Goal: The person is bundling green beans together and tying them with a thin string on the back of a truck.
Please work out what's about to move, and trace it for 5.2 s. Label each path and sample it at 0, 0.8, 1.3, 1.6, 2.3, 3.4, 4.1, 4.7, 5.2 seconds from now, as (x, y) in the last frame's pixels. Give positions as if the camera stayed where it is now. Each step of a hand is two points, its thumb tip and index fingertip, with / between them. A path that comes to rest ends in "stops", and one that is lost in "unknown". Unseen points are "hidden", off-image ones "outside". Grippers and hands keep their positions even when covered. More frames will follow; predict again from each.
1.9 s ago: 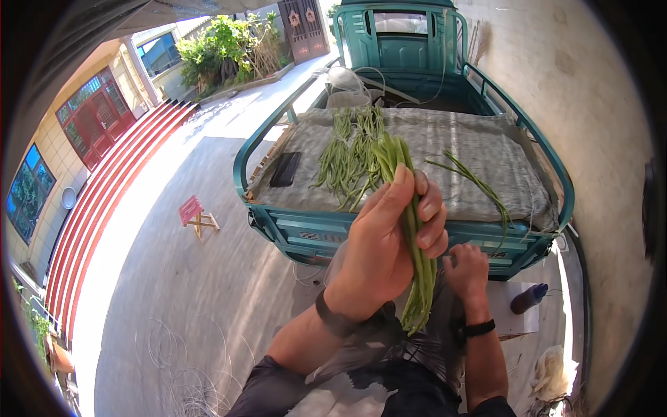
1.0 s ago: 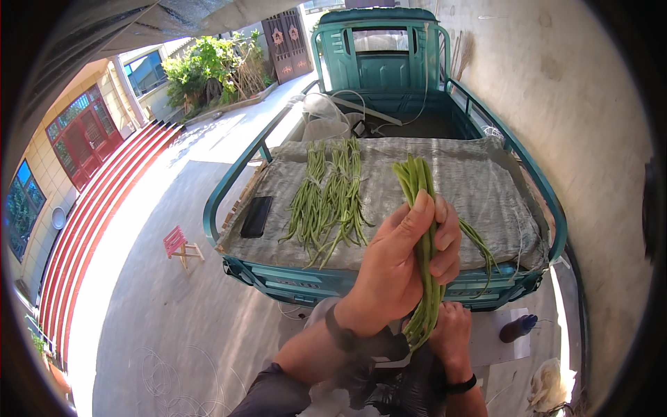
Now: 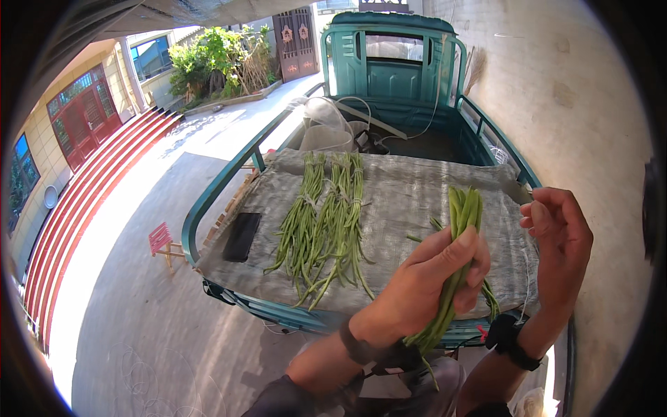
bunch of long green beans: (456, 269) (456, 253) (450, 259) (442, 249) (476, 250) (412, 245) (386, 250) (374, 256) (364, 255)
single long green bean: hidden hidden hidden hidden hidden (460, 249) (444, 229) (380, 244) (366, 255)
left hand: (465, 219)/(472, 264) (466, 228)/(468, 252) (458, 228)/(469, 240) (454, 233)/(459, 245) (481, 249)/(478, 252) (408, 226)/(419, 232) (380, 228)/(394, 234) (365, 230)/(378, 233) (353, 231)/(368, 234)
right hand: (535, 202)/(535, 199) (491, 211)/(448, 219) (470, 220)/(448, 236) (458, 211)/(444, 230) (480, 223)/(469, 233) (459, 237)/(461, 237) (443, 228)/(446, 230) (384, 248)/(388, 248) (371, 254)/(375, 254)

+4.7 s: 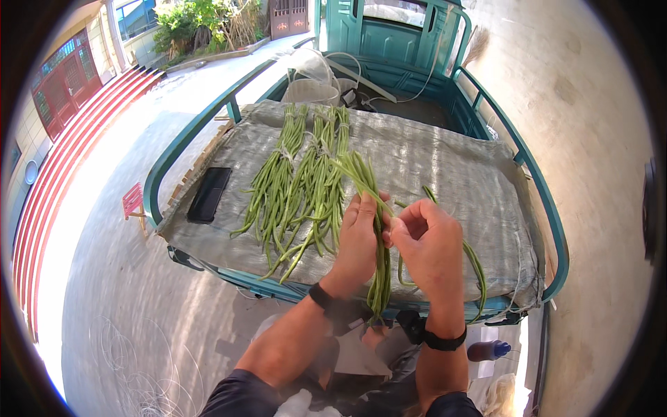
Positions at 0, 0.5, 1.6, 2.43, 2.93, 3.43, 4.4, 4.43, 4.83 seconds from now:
bunch of long green beans: (379, 231) (365, 230) (421, 252) (429, 248) (389, 233) (386, 236) (398, 236) (397, 235) (388, 235)
single long green bean: (392, 215) (369, 231) hidden hidden hidden hidden hidden hidden hidden
single long green bean: (463, 244) (463, 244) (463, 244) (463, 244) (463, 244) (446, 236) (464, 215) (463, 215) (407, 230)
left hand: (368, 190)/(387, 197) (351, 191)/(372, 197) (429, 226)/(443, 248) (441, 239)/(442, 255) (391, 204)/(403, 218) (388, 205)/(399, 219) (400, 208)/(412, 222) (400, 207)/(412, 221) (379, 196)/(396, 208)
right hand: (399, 221)/(405, 222) (377, 230)/(383, 230) (444, 210)/(423, 212) (455, 213)/(432, 219) (474, 213)/(474, 213) (453, 227)/(455, 225) (461, 206)/(465, 210) (459, 206)/(463, 209) (406, 232)/(414, 231)

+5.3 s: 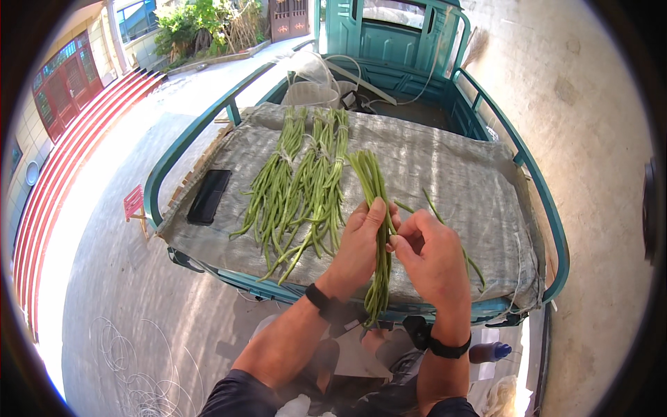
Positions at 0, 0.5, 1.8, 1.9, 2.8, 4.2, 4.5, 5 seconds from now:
bunch of long green beans: (382, 232) (392, 233) (463, 252) (461, 252) (418, 229) (391, 240) (388, 238) (388, 234)
single long green bean: (438, 215) (438, 215) (438, 215) (438, 215) (438, 215) (457, 221) (419, 229) (397, 237)
left hand: (377, 197)/(395, 206) (388, 196)/(403, 203) (470, 264)/(472, 263) (467, 263)/(467, 265) (422, 208)/(428, 230) (380, 200)/(402, 226) (371, 196)/(398, 220) (378, 197)/(403, 219)
right hand: (398, 239)/(407, 234) (411, 237)/(420, 234) (481, 221)/(468, 233) (480, 219)/(468, 231) (486, 208)/(485, 208) (450, 211)/(459, 214) (408, 230)/(420, 228) (395, 242)/(405, 237)

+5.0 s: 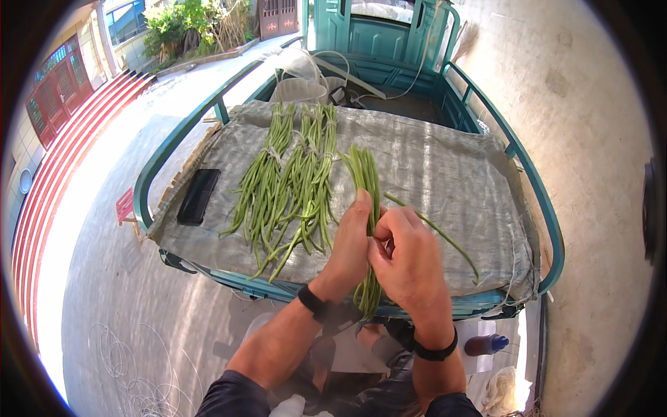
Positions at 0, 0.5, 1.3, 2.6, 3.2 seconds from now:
bunch of long green beans: (371, 227) (387, 223) (396, 227) (452, 250) (461, 245)
left hand: (359, 188)/(387, 211) (380, 191)/(398, 207) (398, 203)/(411, 220) (455, 270)/(453, 269) (461, 246)/(463, 256)
right hand: (378, 236)/(388, 230) (389, 234)/(401, 230) (423, 215)/(429, 219) (480, 198)/(464, 218) (473, 211)/(464, 223)

